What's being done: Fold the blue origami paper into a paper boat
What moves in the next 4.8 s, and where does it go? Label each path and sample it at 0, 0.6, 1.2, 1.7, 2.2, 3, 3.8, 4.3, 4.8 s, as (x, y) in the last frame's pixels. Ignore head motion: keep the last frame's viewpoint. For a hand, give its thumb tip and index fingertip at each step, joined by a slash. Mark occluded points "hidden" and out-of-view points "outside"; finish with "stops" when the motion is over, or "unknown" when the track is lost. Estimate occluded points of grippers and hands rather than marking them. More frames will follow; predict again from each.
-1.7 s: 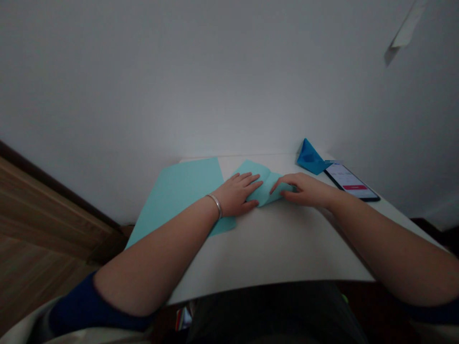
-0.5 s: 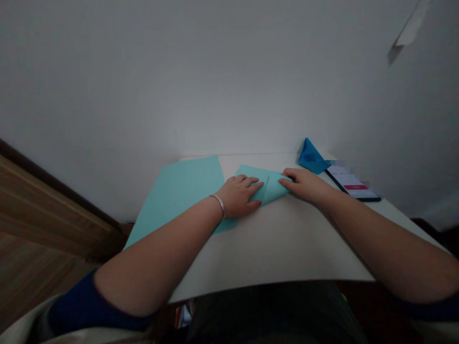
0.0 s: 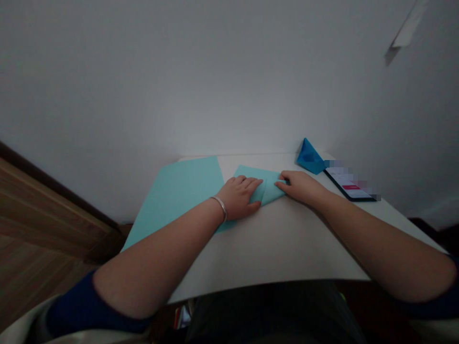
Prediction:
left hand: (260, 203)/(262, 183) (259, 203)/(266, 187) (256, 194)/(260, 186) (262, 210)/(259, 187) (255, 199)/(259, 187) (264, 202)/(261, 184) (262, 202)/(268, 194) (263, 201)/(269, 193) (266, 194)/(267, 192)
right hand: (275, 183)/(280, 185) (277, 183)/(279, 182) (277, 189)/(277, 189) (289, 204)/(284, 205) (286, 198)/(290, 197) (274, 184)/(278, 185) (274, 185)/(274, 180) (274, 184)/(271, 184) (274, 184)/(270, 184)

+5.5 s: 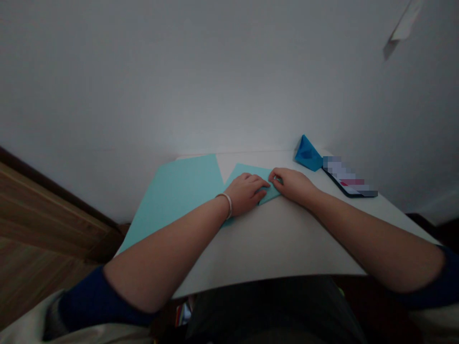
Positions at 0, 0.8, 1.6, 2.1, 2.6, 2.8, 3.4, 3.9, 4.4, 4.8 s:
left hand: (266, 192)/(269, 187) (266, 198)/(269, 185) (259, 196)/(267, 183) (262, 200)/(268, 184) (261, 201)/(266, 185) (260, 202)/(265, 187) (259, 199)/(266, 186) (261, 201)/(266, 187) (259, 203)/(268, 186) (257, 203)/(267, 187)
right hand: (274, 181)/(270, 181) (274, 180)/(272, 181) (276, 180)/(273, 180) (275, 179)/(273, 180) (275, 178)/(273, 179) (274, 178)/(274, 179) (272, 177)/(271, 179) (268, 200)/(265, 205) (268, 202)/(265, 207) (277, 198)/(278, 202)

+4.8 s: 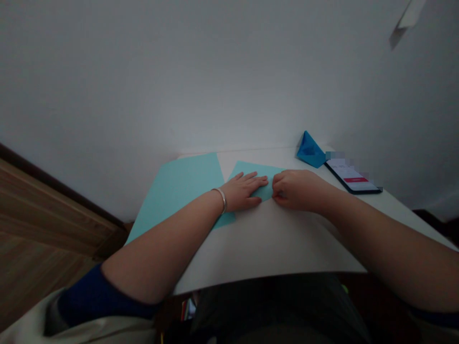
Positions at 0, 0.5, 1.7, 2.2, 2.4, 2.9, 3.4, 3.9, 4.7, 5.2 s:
folded light blue paper: (259, 175) (260, 177) (258, 172) (260, 172) (260, 172) (260, 172) (261, 172) (260, 172) (261, 171) (254, 167)
left hand: (257, 200)/(267, 184) (255, 201)/(268, 183) (262, 192)/(261, 194) (261, 193)/(262, 194) (261, 193)/(263, 194) (260, 193)/(261, 195) (258, 195)/(263, 196) (258, 195)/(263, 195) (259, 195)/(263, 189) (257, 188)/(261, 185)
right hand: (278, 194)/(279, 199) (289, 187)/(289, 190) (275, 184)/(279, 186) (288, 174)/(293, 178) (288, 176)/(290, 180) (281, 180)/(287, 182) (289, 173)/(294, 176) (271, 192)/(274, 196) (291, 173)/(297, 177) (270, 182)/(272, 184)

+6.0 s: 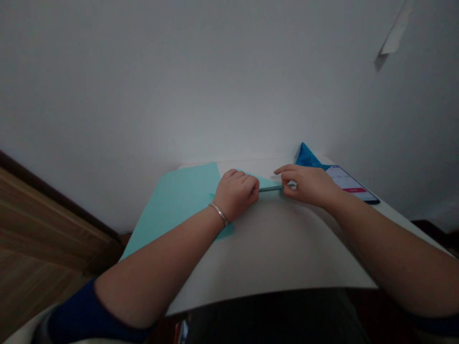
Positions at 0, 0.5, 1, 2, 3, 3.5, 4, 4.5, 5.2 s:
folded light blue paper: (263, 183) (263, 184) (260, 180) (262, 183) (255, 161) (257, 176) (266, 195) (259, 188) (263, 198)
left hand: (254, 188)/(254, 190) (251, 191)/(253, 191) (257, 192)/(257, 192) (241, 190)/(242, 189) (238, 170)/(239, 164) (238, 176)/(221, 158) (259, 206)/(263, 192) (252, 199)/(249, 183) (262, 221)/(260, 190)
right hand: (286, 184)/(285, 188) (287, 184)/(283, 179) (277, 192)/(272, 193) (291, 185)/(288, 187) unknown

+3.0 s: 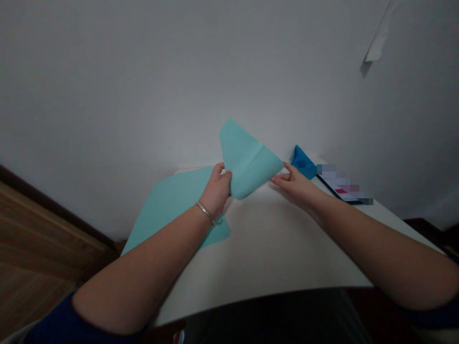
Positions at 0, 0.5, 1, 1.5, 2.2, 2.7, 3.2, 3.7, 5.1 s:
folded light blue paper: (248, 162) (251, 178) (261, 196) (253, 190) (257, 199) (257, 197) stops
left hand: (232, 172)/(233, 166) (232, 177)/(215, 161) (253, 207)/(257, 193) (247, 201)/(244, 185) (256, 222)/(254, 191) (260, 217)/(254, 191) (259, 219)/(254, 189) (260, 219)/(256, 190) (261, 215)/(256, 189)

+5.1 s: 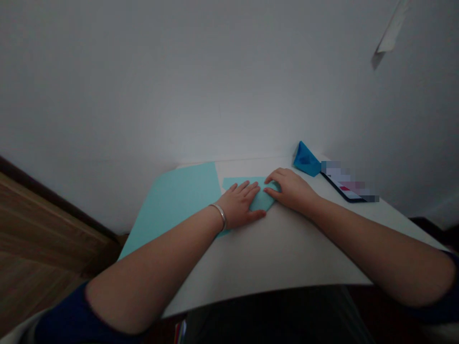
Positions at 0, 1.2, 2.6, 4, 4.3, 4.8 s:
folded light blue paper: (260, 193) (258, 193) (261, 192) (257, 187) (256, 182) (257, 180)
right hand: (266, 189)/(267, 185) (264, 206)/(266, 200) (281, 186)/(284, 185) (271, 205)/(267, 206) (268, 200)/(266, 201) (270, 193)/(267, 193)

